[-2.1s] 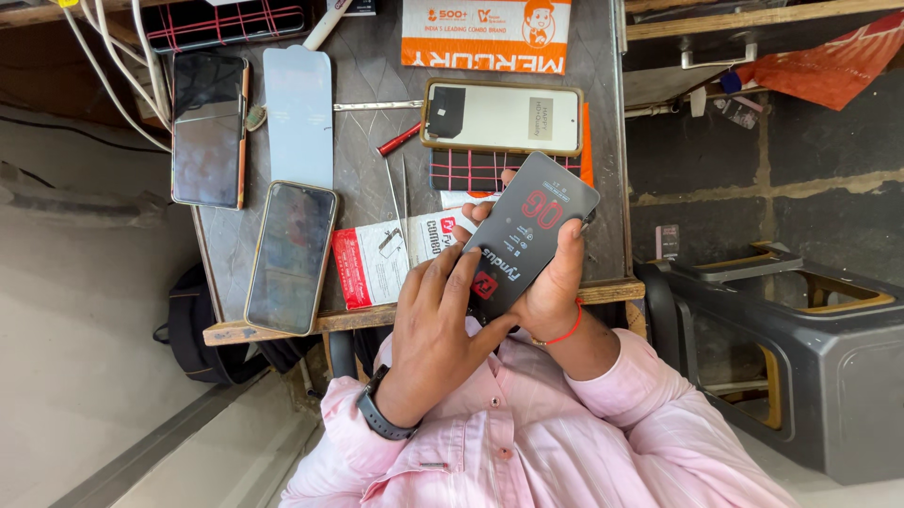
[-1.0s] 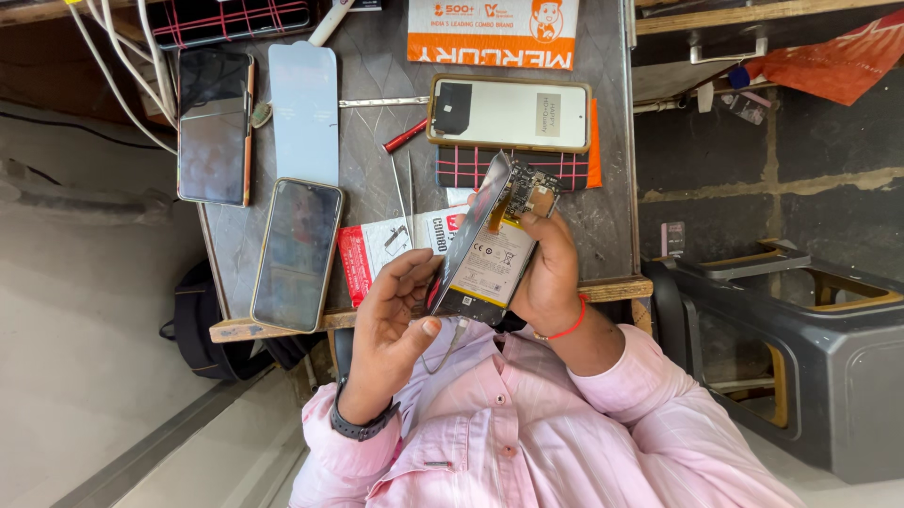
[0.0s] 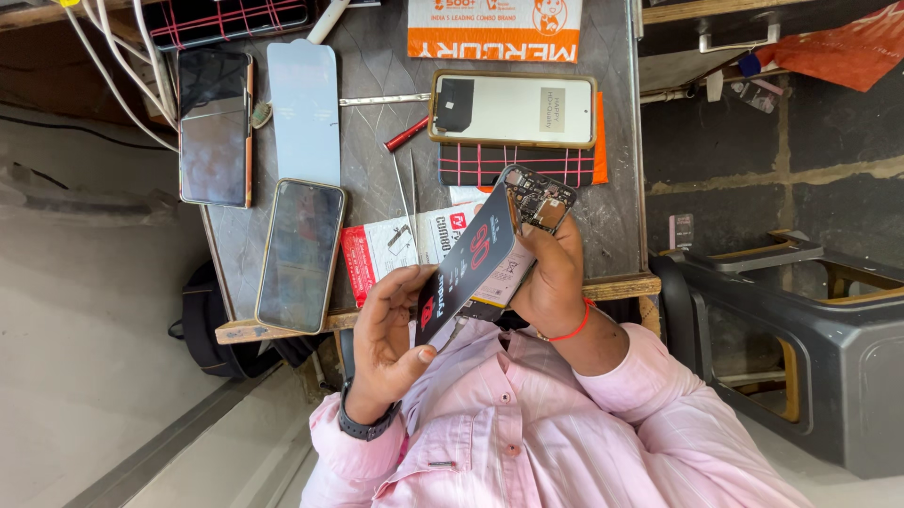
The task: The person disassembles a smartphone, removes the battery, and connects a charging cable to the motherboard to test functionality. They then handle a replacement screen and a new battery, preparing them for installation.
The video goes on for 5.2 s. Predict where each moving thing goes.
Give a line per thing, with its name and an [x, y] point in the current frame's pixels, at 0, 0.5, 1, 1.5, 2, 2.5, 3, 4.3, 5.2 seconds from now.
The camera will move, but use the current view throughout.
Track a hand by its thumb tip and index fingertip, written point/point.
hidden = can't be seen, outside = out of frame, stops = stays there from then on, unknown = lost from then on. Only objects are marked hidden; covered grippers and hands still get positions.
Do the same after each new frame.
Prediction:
black replacement screen with red Fyndus OG print: [466, 262] [483, 282] [487, 295] [475, 260] [464, 258] [489, 264] [468, 264] stops
opened smartphone body with exposed motherboard and battery: [514, 243] [520, 226] [515, 226] [501, 226] [500, 241] [511, 209] [514, 214] [519, 214] [522, 215]
white charging cable: [453, 334] hidden hidden hidden hidden [422, 349] [416, 342] hidden hidden
left hand: [433, 348]/[414, 268] [445, 362]/[422, 282] [448, 371]/[424, 288] [446, 346]/[412, 269] [439, 342]/[403, 266] [461, 329]/[409, 284] [445, 336]/[388, 279] stops
right hand: [520, 230]/[508, 191] [519, 219]/[501, 212] [512, 225]/[492, 232] [519, 215]/[497, 187] [519, 226]/[498, 181] [533, 212]/[499, 192] [531, 211]/[511, 190] [523, 205]/[516, 193] [531, 201]/[508, 195]

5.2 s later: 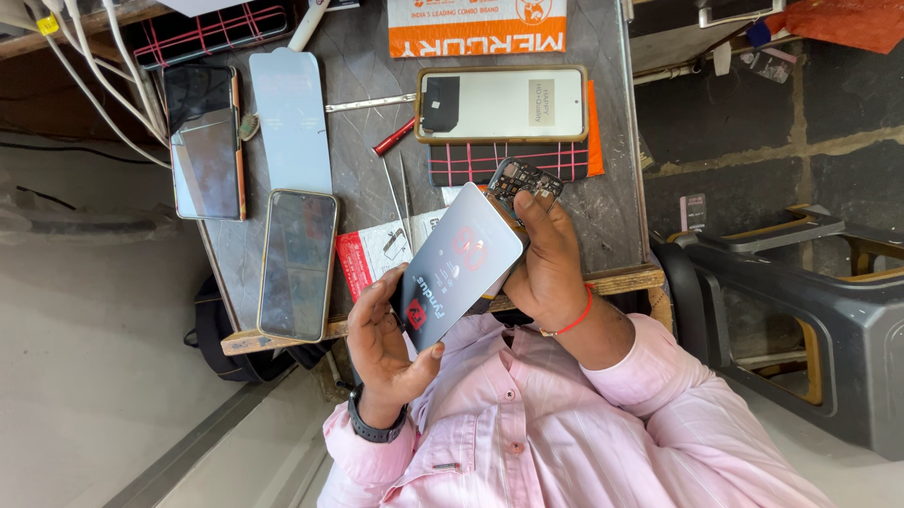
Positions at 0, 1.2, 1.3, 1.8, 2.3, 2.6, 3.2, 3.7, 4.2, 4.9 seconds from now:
black replacement screen with red Fyndus OG print: [460, 264] [463, 263] [463, 264] [465, 264] [468, 264] [471, 267] [456, 269] [446, 281] stops
left hand: [438, 340]/[380, 282] [439, 343]/[385, 279] [440, 342]/[384, 281] [440, 341]/[385, 280] [446, 337]/[386, 280] [452, 331]/[387, 293] [436, 344]/[369, 289] [429, 350]/[360, 289] stops
right hand: [522, 197]/[498, 191] [505, 211]/[485, 192] [508, 211]/[488, 192] [497, 213]/[485, 196] [497, 220]/[485, 198] [513, 213]/[501, 196] [503, 216]/[492, 199] [505, 220]/[498, 193] [511, 229]/[510, 200] [521, 224]/[516, 197]

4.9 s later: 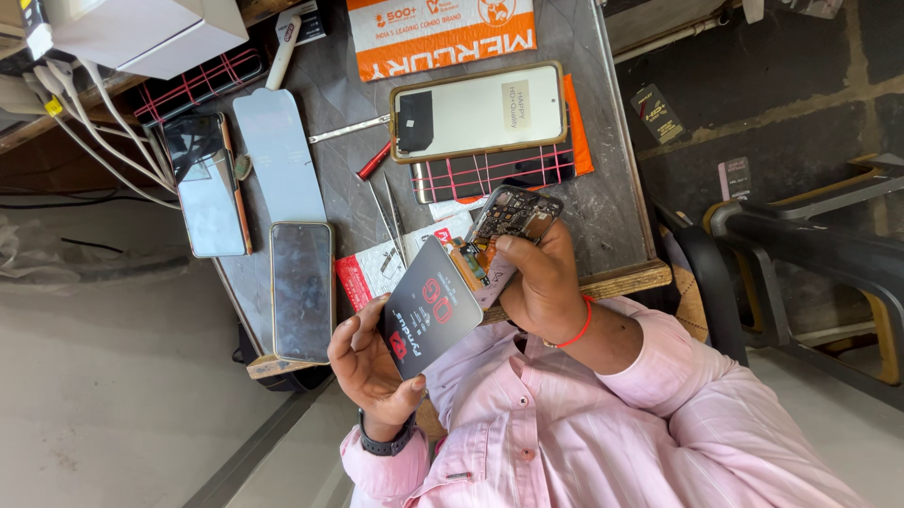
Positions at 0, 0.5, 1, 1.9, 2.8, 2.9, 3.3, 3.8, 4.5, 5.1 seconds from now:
black replacement screen with red Fyndus OG print: [431, 306] [434, 301] [431, 295] [435, 291] [440, 290] [437, 289] [431, 286] [424, 285] stops
opened smartphone body with exposed motherboard and battery: [494, 247] [489, 241] [484, 236] [478, 234] [475, 227] [476, 225] [477, 231] [474, 244] stops
right hand: [500, 241]/[491, 215] [499, 238]/[481, 208] [494, 237]/[484, 196] [498, 242]/[471, 192] [492, 241]/[467, 203] [492, 240]/[471, 202] [501, 239]/[480, 198] stops

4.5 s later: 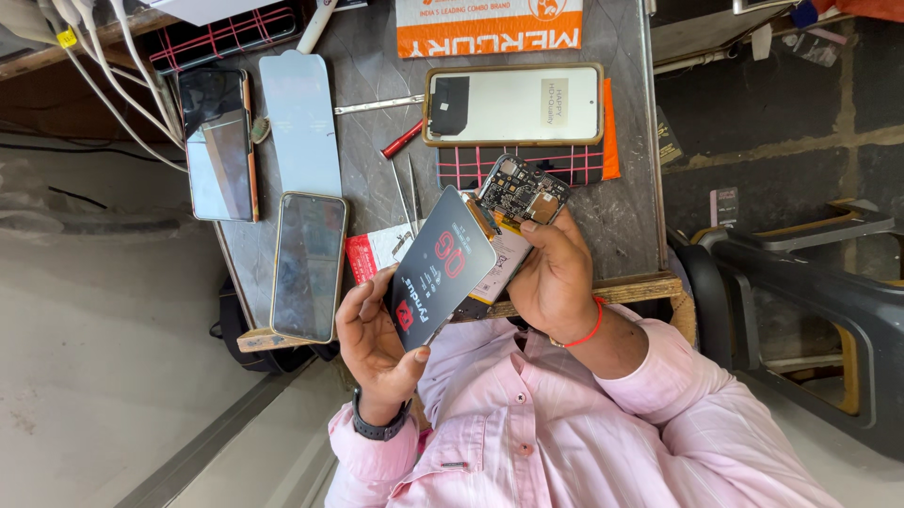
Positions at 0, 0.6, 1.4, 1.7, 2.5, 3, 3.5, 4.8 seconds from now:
opened smartphone body with exposed motherboard and battery: [501, 233] [502, 232] [504, 232] [506, 231] [507, 225] [512, 218] stops

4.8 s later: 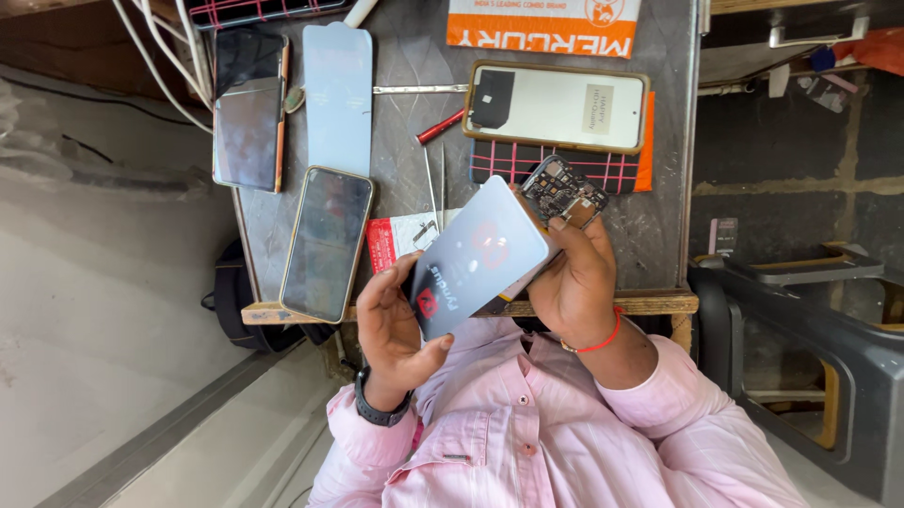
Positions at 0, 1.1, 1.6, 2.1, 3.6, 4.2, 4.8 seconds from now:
black replacement screen with red Fyndus OG print: [477, 258] [528, 251] [505, 267] [524, 259] [613, 224] [534, 270] [493, 258]
opened smartphone body with exposed motherboard and battery: [544, 222] [530, 241] [510, 252] hidden hidden [547, 261] [551, 252]
white charging cable: hidden hidden hidden [427, 311] [451, 320] hidden hidden
left hand: [452, 335]/[394, 268] [495, 318]/[454, 265] [477, 334]/[446, 268] [446, 319]/[420, 279] [473, 323]/[455, 309] [524, 332]/[489, 252] [492, 317]/[446, 246]
right hand: [555, 224]/[548, 189] [577, 253]/[535, 171] [575, 275]/[526, 197] [620, 247]/[545, 197] [753, 214]/[632, 174] [631, 267]/[537, 204] [563, 259]/[535, 186]

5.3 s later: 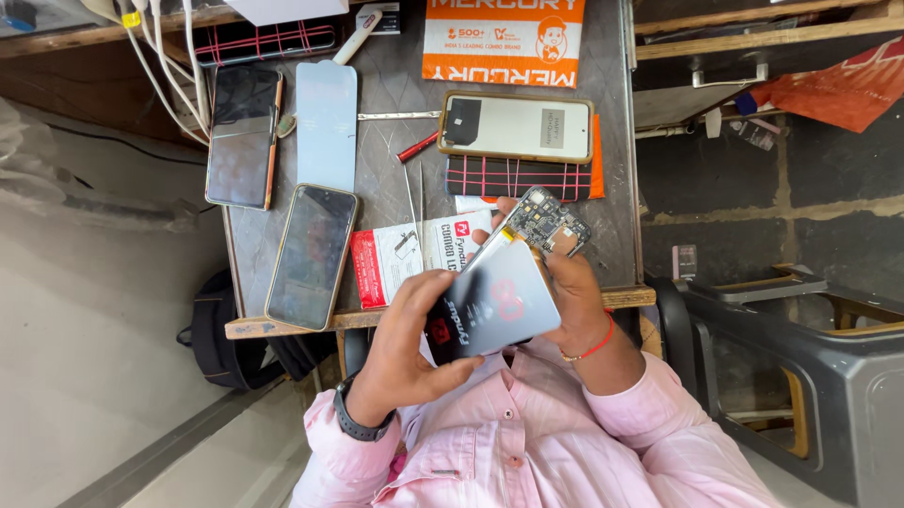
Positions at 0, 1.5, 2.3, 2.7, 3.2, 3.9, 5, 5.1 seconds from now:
black replacement screen with red Fyndus OG print: [490, 302] [478, 251] [524, 356] [522, 365] [519, 362] [513, 365] [513, 325] [509, 319]
opened smartphone body with exposed motherboard and battery: [525, 248] [489, 205] [533, 293] [535, 313] [533, 307] [528, 310] [528, 272] [525, 263]
left hand: [474, 357]/[447, 273] [499, 310]/[427, 250] [478, 326]/[480, 311] [481, 339]/[486, 325] [476, 339]/[492, 310] [469, 339]/[482, 314] [498, 323]/[491, 292] [493, 310]/[491, 286]
right hand: [537, 257]/[505, 203] [494, 255]/[479, 235] [547, 358]/[526, 333] [538, 363]/[525, 356] [536, 356]/[526, 350] [530, 355]/[523, 349] [539, 325]/[524, 305] [542, 319]/[525, 301]

